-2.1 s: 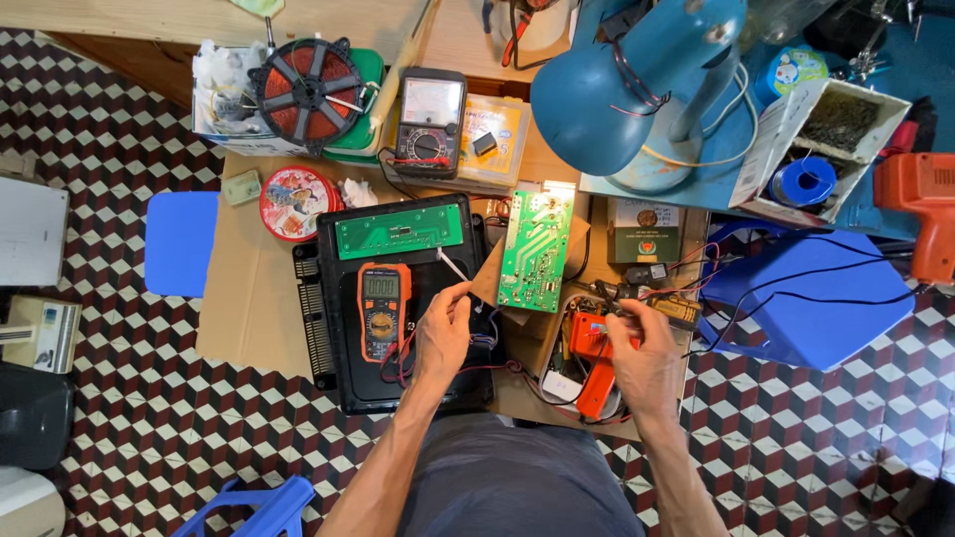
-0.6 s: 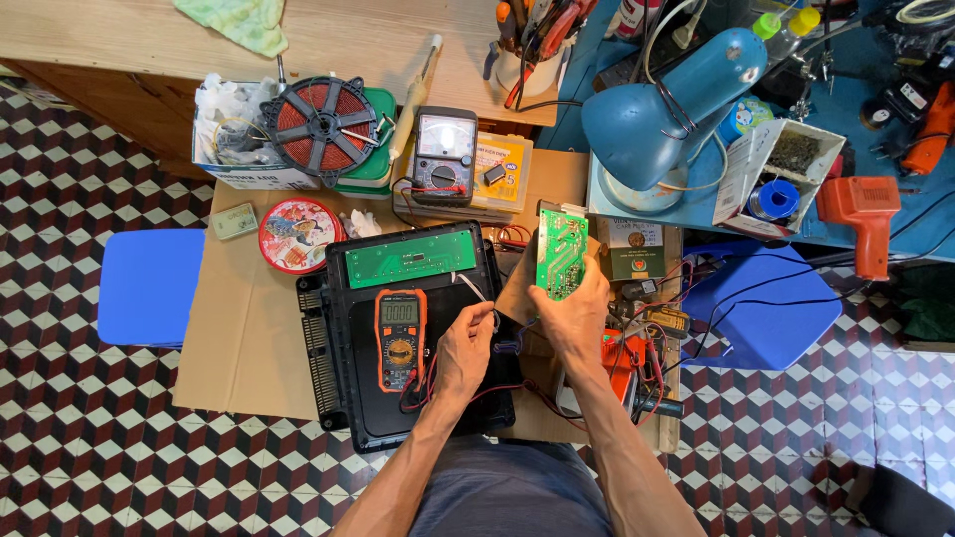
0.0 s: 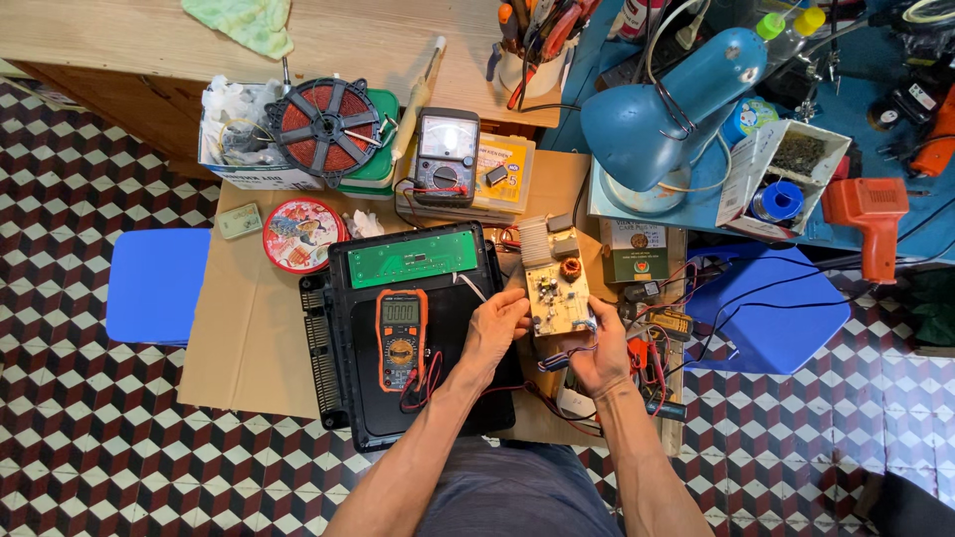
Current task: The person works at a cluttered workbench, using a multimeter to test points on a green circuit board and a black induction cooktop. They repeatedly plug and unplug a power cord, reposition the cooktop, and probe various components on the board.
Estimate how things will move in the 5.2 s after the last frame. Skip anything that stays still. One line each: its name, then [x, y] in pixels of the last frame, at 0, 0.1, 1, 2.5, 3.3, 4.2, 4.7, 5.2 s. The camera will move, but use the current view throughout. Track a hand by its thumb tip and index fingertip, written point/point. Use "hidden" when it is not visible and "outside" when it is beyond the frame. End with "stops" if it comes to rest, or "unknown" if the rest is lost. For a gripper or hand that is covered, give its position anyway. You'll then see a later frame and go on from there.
black power cord with plug: hidden hidden hidden hidden [626, 87] [653, 75] [656, 52] [649, 59]
left hand: [524, 303]/[524, 296] [525, 305]/[524, 295] [455, 310]/[458, 297] [568, 217]/[556, 210] [508, 117]/[508, 99] [606, 96]/[595, 55] [623, 98]/[609, 63] [625, 96]/[611, 60]
right hand: [595, 299]/[568, 291] [588, 300]/[564, 294] [653, 354]/[646, 344] [798, 181]/[757, 190] [624, 74]/[643, 85] [653, 83]/[659, 75] [656, 48]/[657, 41] [651, 54]/[652, 50]

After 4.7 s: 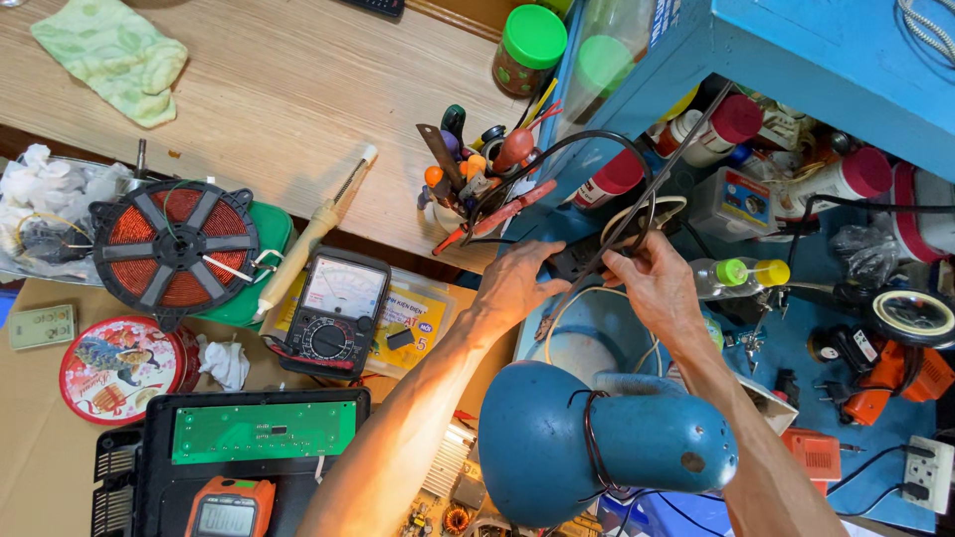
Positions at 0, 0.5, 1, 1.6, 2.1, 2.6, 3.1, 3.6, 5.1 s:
black power cord with plug: [609, 258] [601, 259] [593, 262] [592, 265] [595, 259] [590, 261] [580, 244] hidden hidden
left hand: [566, 289]/[558, 244] [569, 289]/[561, 243] [566, 290]/[559, 241] [566, 288]/[560, 241] [568, 287]/[562, 239] [566, 284]/[559, 237] [555, 269]/[551, 229] [498, 302]/[503, 268] outside
right hand: [610, 256]/[612, 244] [604, 258]/[606, 249] [590, 264]/[604, 259] [587, 275]/[602, 266] [591, 265]/[605, 259] [586, 263]/[602, 257] [586, 259]/[599, 239] outside/[758, 526] outside

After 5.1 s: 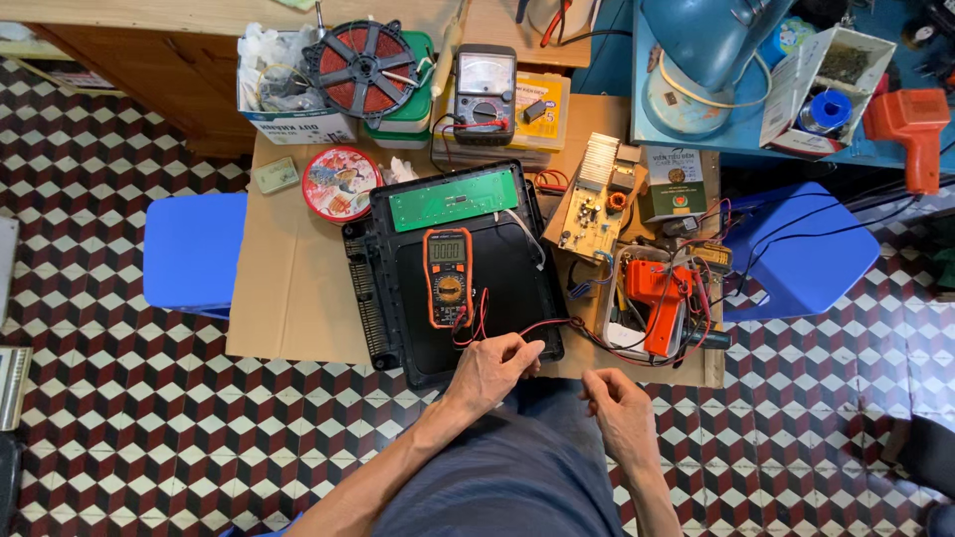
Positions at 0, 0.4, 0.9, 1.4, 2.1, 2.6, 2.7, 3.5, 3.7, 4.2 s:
left hand: [540, 346]/[533, 365] [521, 356]/[513, 354] [432, 288]/[450, 312] [445, 295]/[455, 311] [479, 295]/[477, 298] [517, 291]/[518, 296] [521, 294]/[519, 302] [521, 277]/[521, 279] [523, 277]/[522, 278] [548, 272]/[531, 259]
right hand: [590, 375]/[582, 384] [555, 363]/[549, 373] [565, 369]/[555, 384] [558, 369]/[553, 383] [561, 366]/[558, 376] [563, 364]/[559, 375] [563, 363]/[559, 373] [566, 369]/[563, 379] [564, 364]/[561, 375] [570, 353]/[566, 365]

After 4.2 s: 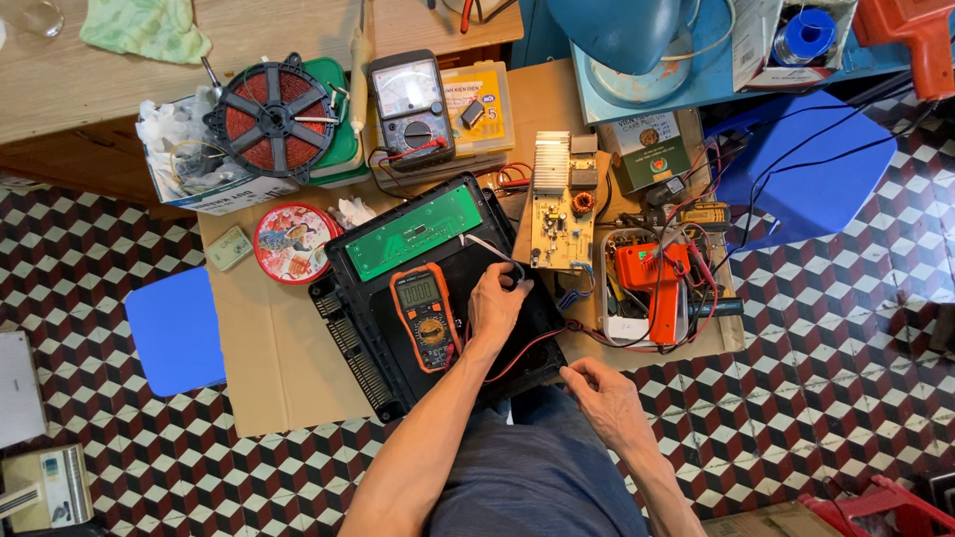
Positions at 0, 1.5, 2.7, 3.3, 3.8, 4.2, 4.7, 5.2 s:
white ribbon cable: [494, 251] [483, 267] [483, 268] [485, 250] [487, 243] hidden hidden hidden
left hand: [529, 280]/[509, 268] [495, 284]/[504, 283] [527, 310]/[522, 311] [512, 266]/[504, 268] [520, 267]/[526, 249] [532, 256]/[529, 246] [531, 246]/[533, 233] [534, 244]/[529, 233]
right hand: [567, 370]/[567, 380] [549, 347]/[547, 352] [527, 298]/[529, 296] [574, 309]/[575, 305] [559, 330]/[557, 326] [560, 325]/[557, 324] [559, 271]/[543, 277] [561, 252]/[539, 261]

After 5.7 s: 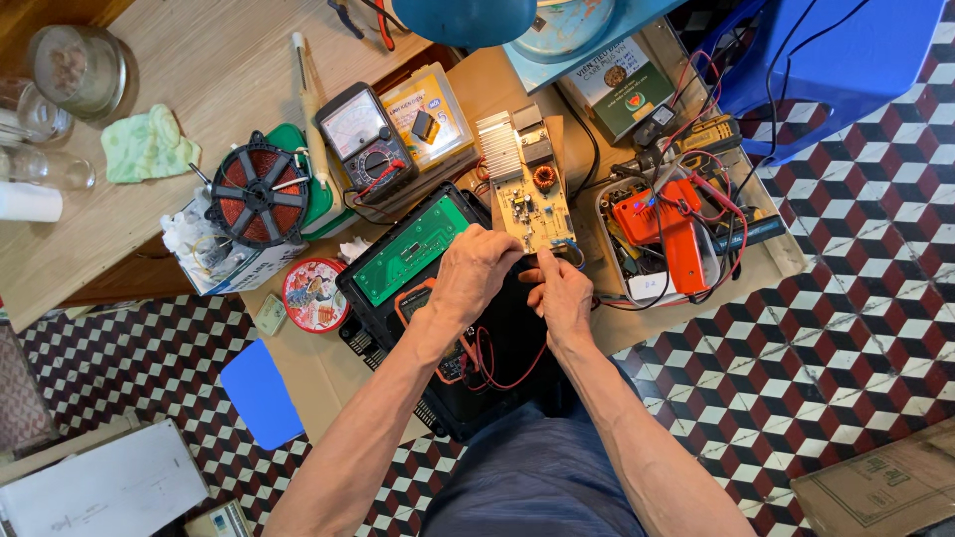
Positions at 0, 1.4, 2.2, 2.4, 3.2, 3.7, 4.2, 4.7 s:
left hand: [517, 257]/[514, 251] [516, 246]/[510, 245] [519, 254]/[518, 246] [519, 254]/[516, 247] [519, 256]/[515, 252] [513, 288]/[508, 281] [514, 276]/[519, 276] [516, 275]/[524, 278]

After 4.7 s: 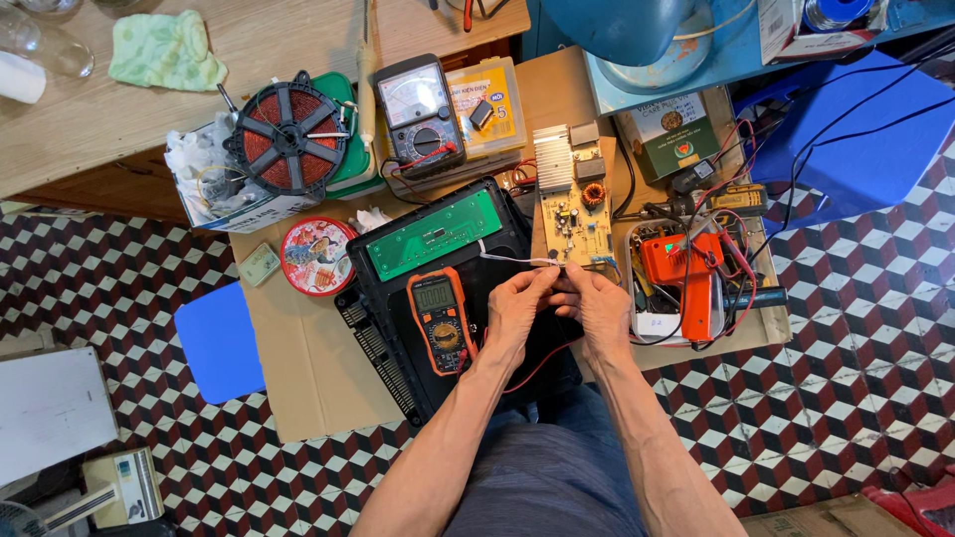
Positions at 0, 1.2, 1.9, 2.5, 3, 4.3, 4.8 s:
left hand: [553, 272]/[555, 276] [554, 271]/[554, 280] [546, 293]/[548, 302] [541, 331]/[543, 329] [555, 306]/[565, 314] [548, 305]/[522, 296] [549, 302]/[523, 292]
right hand: [574, 265]/[562, 275] [575, 266]/[560, 278] [615, 324]/[600, 326] [669, 385]/[648, 382] [718, 310]/[695, 311] [668, 275]/[675, 257] [666, 276]/[674, 259]

